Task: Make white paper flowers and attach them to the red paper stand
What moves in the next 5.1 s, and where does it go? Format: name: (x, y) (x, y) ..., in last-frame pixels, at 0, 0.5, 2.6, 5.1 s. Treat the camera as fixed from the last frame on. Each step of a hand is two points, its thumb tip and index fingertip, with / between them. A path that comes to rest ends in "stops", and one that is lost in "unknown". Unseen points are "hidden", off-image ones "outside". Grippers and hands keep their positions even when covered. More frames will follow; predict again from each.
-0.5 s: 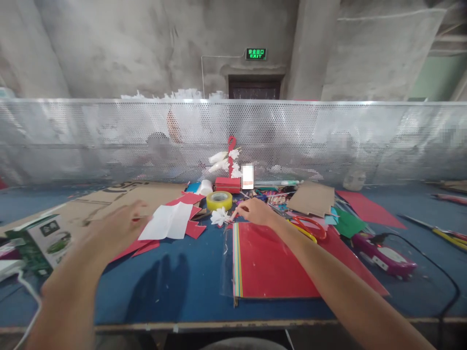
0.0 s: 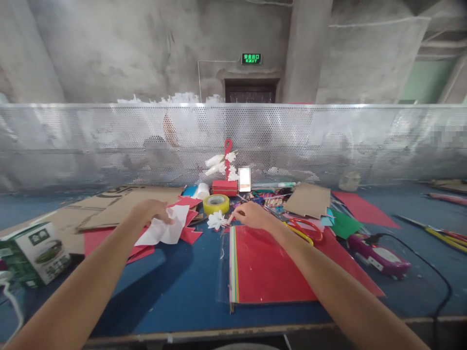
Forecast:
white paper sheet: (165, 227) (184, 198) (217, 198) (202, 182)
yellow-handled scissors: (296, 231) (296, 231) (292, 231) (243, 215)
left hand: (175, 218)/(167, 208) (202, 193)/(204, 178) (223, 200)/(222, 190) (215, 192)/(202, 172)
right hand: (235, 214)/(241, 222) (229, 210)/(229, 214) (292, 232)/(294, 227) (234, 217)/(238, 217)

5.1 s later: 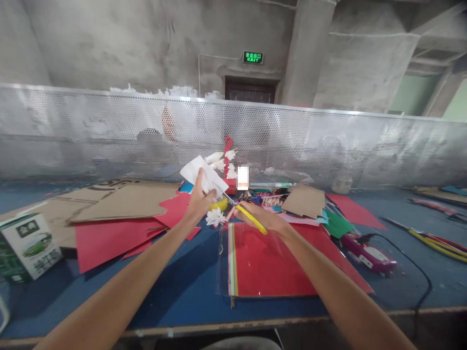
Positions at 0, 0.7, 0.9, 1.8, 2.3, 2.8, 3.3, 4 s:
white paper sheet: (204, 178) (207, 179) (207, 179) (208, 178) (210, 181) (212, 183) (210, 184) (213, 188)
left hand: (215, 189)/(203, 168) (218, 191)/(206, 168) (219, 190)/(207, 168) (218, 190)/(210, 170) (214, 187)/(210, 170) (218, 188)/(213, 170) (218, 189)/(210, 170) (223, 191)/(216, 172)
right hand: (234, 214)/(237, 215) (232, 213)/(240, 215) (233, 212)/(238, 215) (232, 211)/(236, 214) (233, 210)/(236, 214) (233, 206)/(238, 213) stops

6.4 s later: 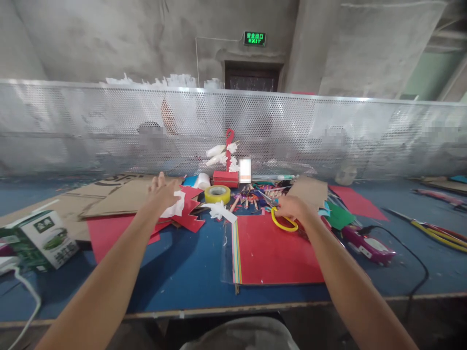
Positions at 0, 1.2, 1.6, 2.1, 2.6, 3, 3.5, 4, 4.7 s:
narrow white paper strip: (227, 215) (228, 193) (236, 192) (238, 198) (239, 196) (239, 197) (240, 198) (239, 200) (237, 205)
left hand: (185, 195)/(181, 184) (231, 185)/(230, 190) (238, 189)/(236, 186) (237, 190)/(236, 196) stops
right hand: (277, 215)/(280, 213) (231, 190)/(230, 188) (240, 187)/(241, 189) (239, 191)/(239, 194) (239, 190)/(243, 191) (242, 191)/(246, 193) (242, 192)/(246, 194) (241, 192)/(244, 194) (238, 194)/(239, 196)

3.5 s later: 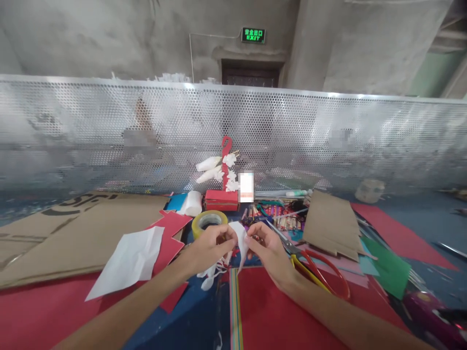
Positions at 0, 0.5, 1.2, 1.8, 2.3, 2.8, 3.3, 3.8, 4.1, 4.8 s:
narrow white paper strip: (242, 240) (241, 244) (238, 252) (242, 246) (241, 246) (238, 246) (238, 251) (236, 243) stops
right hand: (246, 238)/(251, 238) (245, 238)/(249, 239) (240, 244)/(242, 242) (243, 244)/(241, 235) (241, 245)/(240, 236) (241, 244)/(242, 237) (240, 245)/(240, 244) stops

